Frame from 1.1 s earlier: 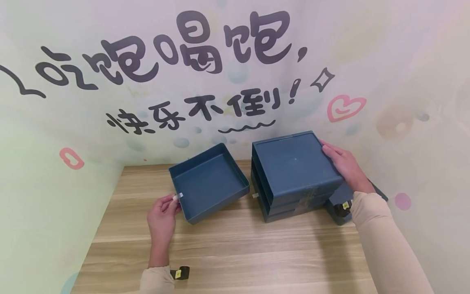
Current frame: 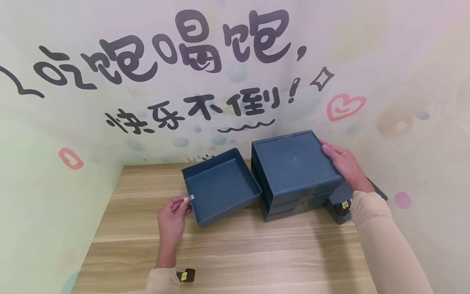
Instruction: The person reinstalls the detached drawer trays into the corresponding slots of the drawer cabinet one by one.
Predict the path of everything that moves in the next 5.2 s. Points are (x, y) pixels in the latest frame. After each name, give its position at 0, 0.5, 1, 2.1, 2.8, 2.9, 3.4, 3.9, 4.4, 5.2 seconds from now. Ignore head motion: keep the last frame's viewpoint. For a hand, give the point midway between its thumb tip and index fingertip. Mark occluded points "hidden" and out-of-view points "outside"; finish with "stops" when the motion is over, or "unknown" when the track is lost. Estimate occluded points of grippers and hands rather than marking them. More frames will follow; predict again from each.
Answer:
blue drawer tray: (221, 187) (226, 188) (227, 189) stops
left hand: (187, 199) (191, 200) (192, 201) (194, 200) (196, 200) (196, 200) (197, 200) stops

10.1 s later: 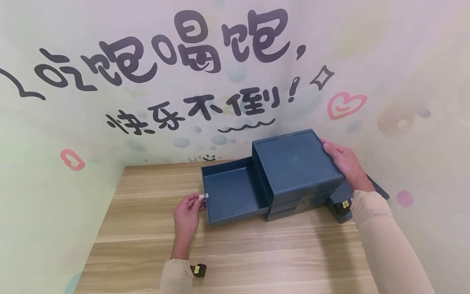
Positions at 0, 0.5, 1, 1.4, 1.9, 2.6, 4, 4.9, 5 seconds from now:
blue drawer tray: (237, 190) (241, 190) (244, 190) (245, 190) (248, 190) (248, 191) (249, 189) stops
left hand: (202, 197) (207, 197) (213, 196) (216, 196) (220, 197) (221, 196) (225, 195) (230, 193) (231, 193)

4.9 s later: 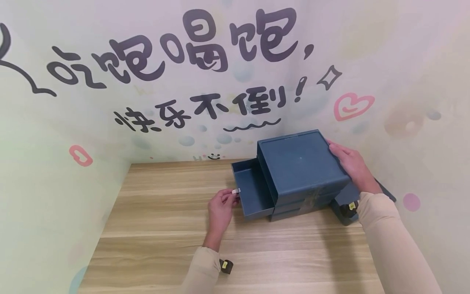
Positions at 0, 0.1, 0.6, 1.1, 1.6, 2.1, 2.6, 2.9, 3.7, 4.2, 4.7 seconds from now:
blue drawer tray: (256, 188) (256, 188) (258, 187) (260, 187) (262, 187) (263, 187) stops
left hand: (235, 192) (235, 192) (239, 191) (246, 189) (251, 187) (254, 187) (256, 186) (258, 187) stops

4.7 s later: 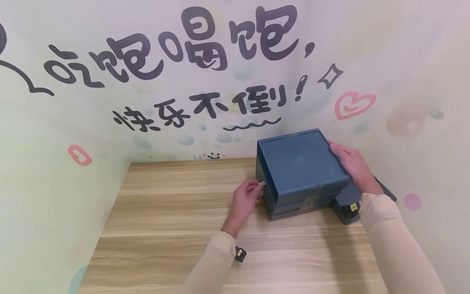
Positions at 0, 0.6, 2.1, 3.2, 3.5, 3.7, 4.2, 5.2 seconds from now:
blue drawer cabinet: (301, 173) (301, 173) (301, 173) (297, 173) (292, 173) (290, 173) (281, 174) (269, 175)
blue drawer tray: (352, 194) (352, 194) (352, 194) (352, 194) (358, 190) (355, 191) (353, 192) (342, 191)
left hand: (260, 184) (250, 172) (270, 142) (261, 147) (257, 149) (254, 151) (246, 156) (233, 160)
right hand: (329, 143) (346, 153) (391, 206) (378, 206) (376, 206) (373, 207) (371, 207) (369, 201)

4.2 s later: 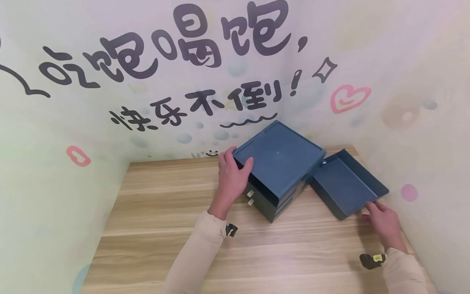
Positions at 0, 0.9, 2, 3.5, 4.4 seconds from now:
blue drawer cabinet: (278, 169) (266, 171) (264, 171) (262, 172) (255, 174)
blue drawer tray: (347, 185) (337, 184) (336, 183) (328, 180) (326, 179)
left hand: (243, 152) (230, 157) (227, 138) (232, 135) (224, 144)
right hand: (369, 200) (366, 194) (359, 204) (362, 195) (362, 190)

